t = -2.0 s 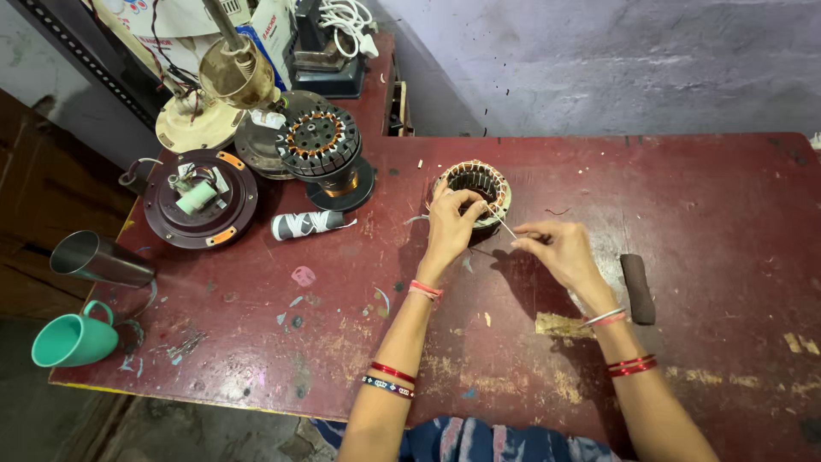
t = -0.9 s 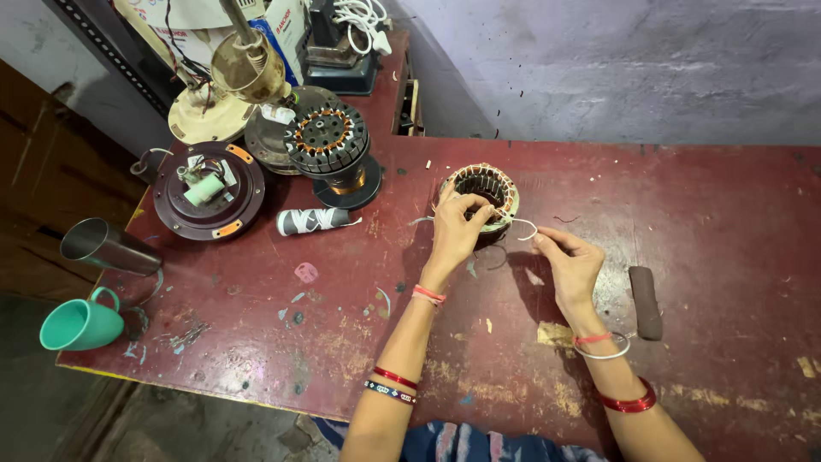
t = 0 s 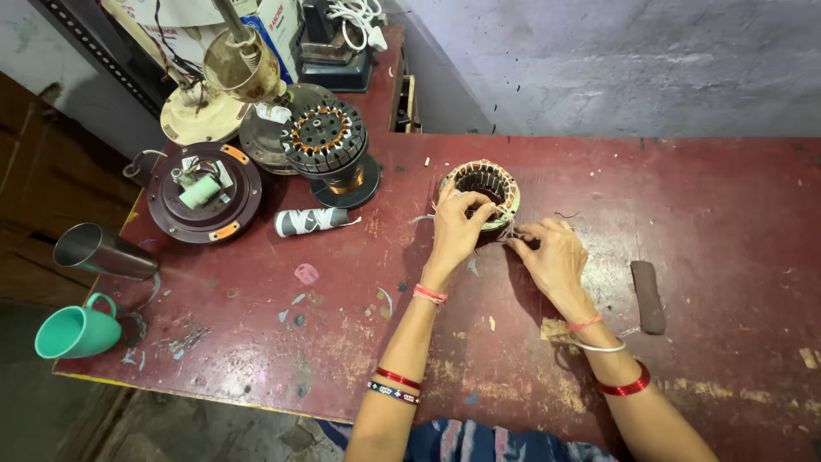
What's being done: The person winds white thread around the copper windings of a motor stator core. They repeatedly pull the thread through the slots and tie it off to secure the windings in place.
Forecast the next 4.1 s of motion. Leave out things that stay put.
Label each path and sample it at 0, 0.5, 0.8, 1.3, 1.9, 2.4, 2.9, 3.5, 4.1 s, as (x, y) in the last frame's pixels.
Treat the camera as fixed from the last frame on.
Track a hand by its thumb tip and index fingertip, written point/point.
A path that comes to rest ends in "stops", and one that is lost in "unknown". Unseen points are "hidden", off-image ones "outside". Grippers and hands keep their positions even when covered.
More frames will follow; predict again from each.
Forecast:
length of white thread: (509, 231) (523, 218) (528, 221) (525, 218) (502, 219) (498, 214) stops
right hand: (511, 242)/(520, 230) (536, 225)/(539, 223) (555, 222)/(551, 213) (547, 212)/(552, 203) (507, 224)/(513, 220) (507, 217)/(510, 212) (495, 223)/(511, 208) (502, 227)/(506, 222) (500, 220)/(507, 217)

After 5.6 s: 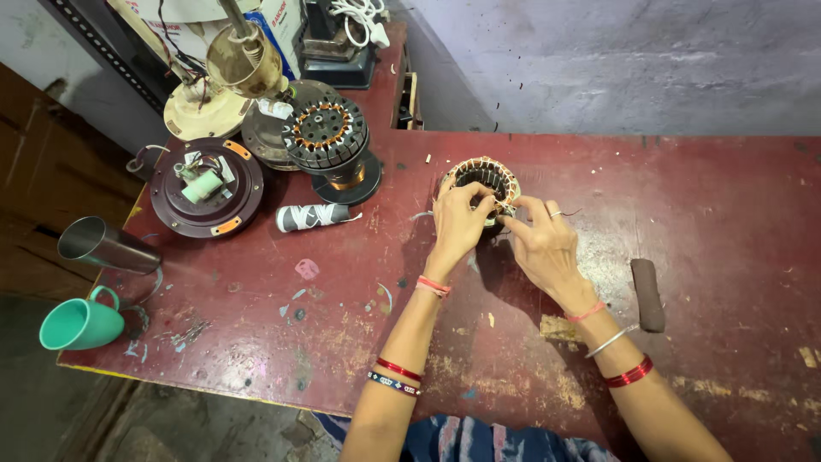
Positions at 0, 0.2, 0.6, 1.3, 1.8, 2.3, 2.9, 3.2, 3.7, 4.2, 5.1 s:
length of white thread: (505, 208) (506, 211) (505, 211) (494, 203) (492, 203) (487, 201) (487, 204) (491, 202) stops
left hand: (491, 196)/(489, 197) (491, 194)/(489, 197) (491, 195)/(491, 198) (487, 198)/(482, 199) (481, 199)/(477, 199) stops
right hand: (519, 232)/(504, 219) (524, 232)/(506, 219) (520, 231)/(504, 221) (498, 200)/(494, 187) (502, 196)/(497, 198) (493, 201)/(504, 201) (490, 200)/(491, 202) (492, 202)/(493, 204) (495, 199)/(502, 215) (495, 198)/(498, 206) (496, 201)/(490, 206)

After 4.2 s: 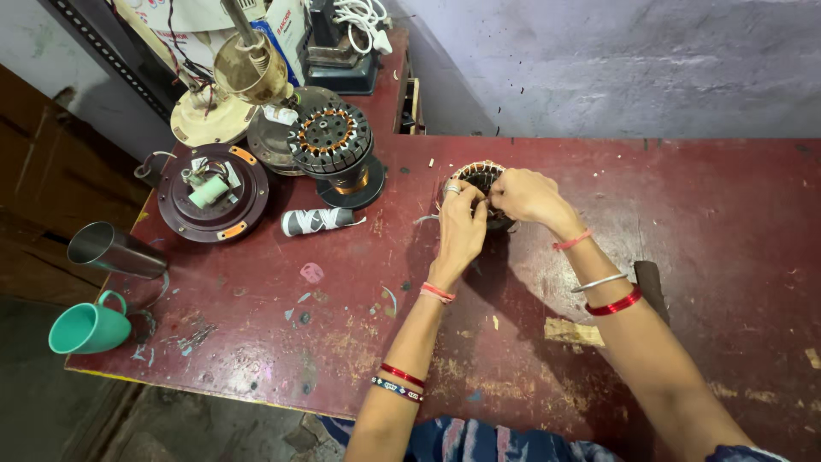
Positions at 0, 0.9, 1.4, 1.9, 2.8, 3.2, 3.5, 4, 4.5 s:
right hand: (498, 201)/(500, 208) (499, 203)/(493, 208) (496, 196)/(502, 207) (511, 204)/(517, 197) (503, 225)/(506, 216) (498, 225)/(517, 209) (512, 180)/(502, 172) (501, 197)/(492, 204) (494, 187)/(491, 174)

